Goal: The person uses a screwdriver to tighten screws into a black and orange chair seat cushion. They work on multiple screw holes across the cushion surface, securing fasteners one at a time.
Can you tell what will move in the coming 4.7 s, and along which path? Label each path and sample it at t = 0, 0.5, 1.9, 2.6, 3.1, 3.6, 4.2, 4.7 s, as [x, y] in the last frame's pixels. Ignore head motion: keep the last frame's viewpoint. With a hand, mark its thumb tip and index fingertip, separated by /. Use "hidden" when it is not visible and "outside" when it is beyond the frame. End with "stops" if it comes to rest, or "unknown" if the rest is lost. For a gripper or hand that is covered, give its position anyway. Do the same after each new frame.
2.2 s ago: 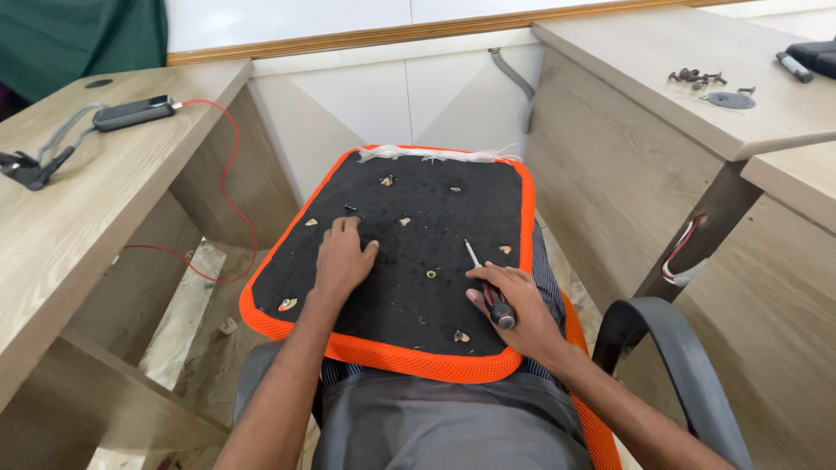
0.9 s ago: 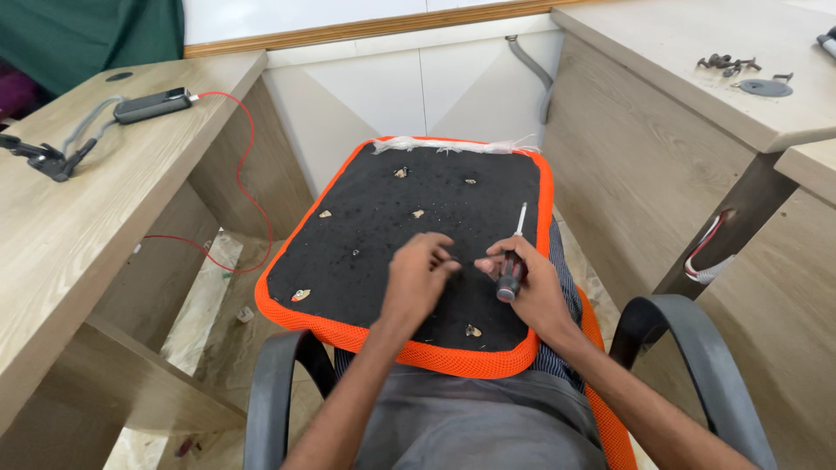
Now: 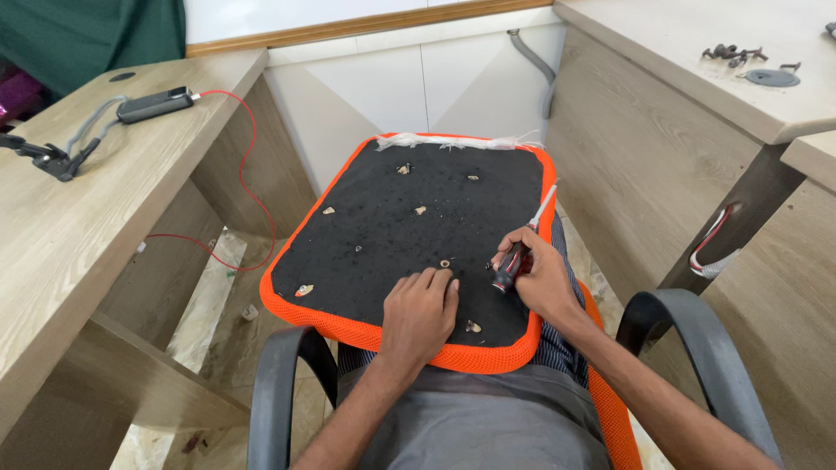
black and orange seat cushion: [418, 245] [418, 233] [449, 242] stops
red and black screwdriver: [521, 251] [558, 219] [540, 222] [542, 232] [508, 253] stops
left hand: [456, 281]/[450, 277] [415, 278]/[410, 269] [405, 361]/[433, 315] [401, 283]/[396, 259] [480, 289]/[474, 257] [452, 297]/[458, 289] [467, 298]/[471, 277] [468, 301]/[467, 280]
right hand: [515, 274]/[504, 251] [545, 240]/[540, 217] [535, 241]/[528, 218] [521, 246]/[526, 227] [480, 268]/[492, 252] stops

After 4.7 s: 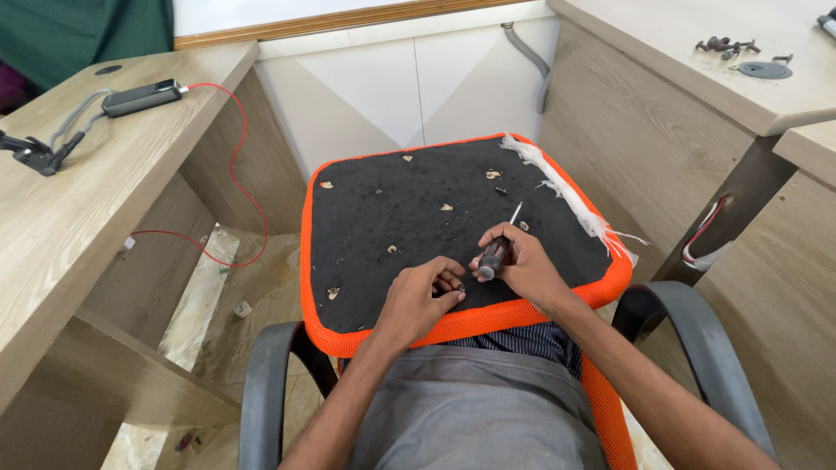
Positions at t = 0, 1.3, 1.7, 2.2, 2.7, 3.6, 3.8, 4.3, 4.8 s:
red and black screwdriver: [499, 248] [499, 247] [526, 226] [520, 212] [513, 217] [500, 224] [494, 226] [467, 222] [464, 219]
left hand: [463, 296]/[462, 275] [452, 293]/[471, 262] [446, 289]/[464, 258] [455, 292]/[458, 266] [456, 296]/[459, 273] [454, 294]/[456, 274] [454, 295]/[456, 275] [458, 296]/[457, 278] [465, 273]/[460, 268]
right hand: [476, 265]/[481, 247] [478, 264]/[479, 246] [504, 223]/[498, 210] [488, 218]/[503, 233] [481, 239]/[493, 227] [467, 250]/[480, 238] [460, 251]/[477, 238] [453, 261]/[452, 241] [451, 259]/[469, 257]

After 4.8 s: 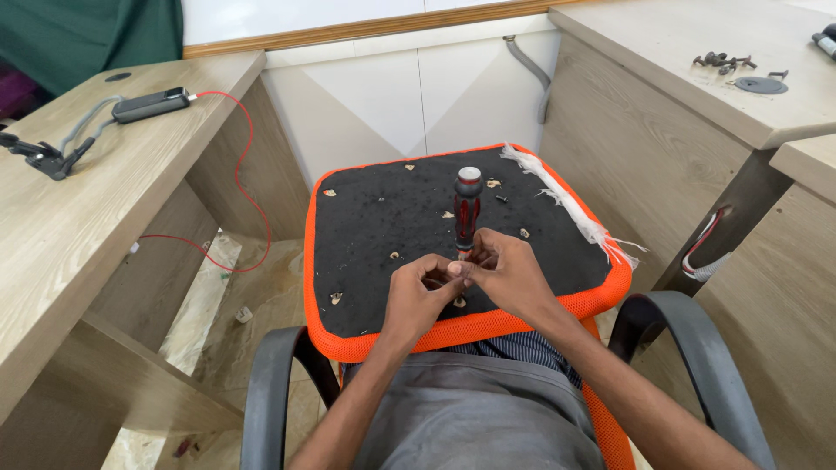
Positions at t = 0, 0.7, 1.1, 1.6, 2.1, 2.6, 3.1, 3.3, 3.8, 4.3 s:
red and black screwdriver: [465, 226] [479, 230] [477, 225] [483, 225] [474, 231] [480, 227] [481, 226] [481, 228] [474, 229] [474, 226]
right hand: [452, 265]/[470, 263] [462, 267]/[469, 264] [463, 266]/[452, 257] [463, 266]/[458, 261] [462, 273]/[463, 270] [463, 271]/[459, 270] [466, 267]/[458, 264] [465, 271]/[463, 267] [464, 270]/[455, 267] [465, 269]/[455, 265]

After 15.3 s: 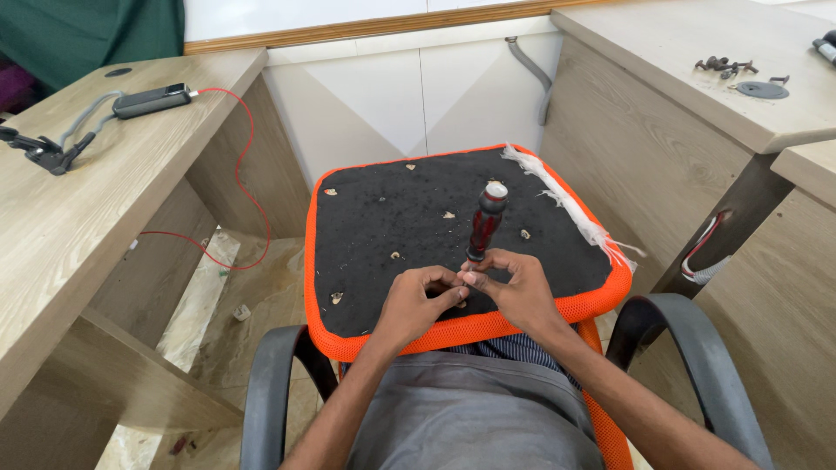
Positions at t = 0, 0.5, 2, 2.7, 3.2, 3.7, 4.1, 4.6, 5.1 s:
right hand: [467, 273]/[469, 273] [466, 273]/[459, 270] [466, 279]/[471, 275] [468, 274]/[462, 266] [466, 281]/[469, 276] [467, 277]/[463, 273] [462, 274]/[463, 273] [473, 253]/[452, 241] [474, 251]/[463, 234]

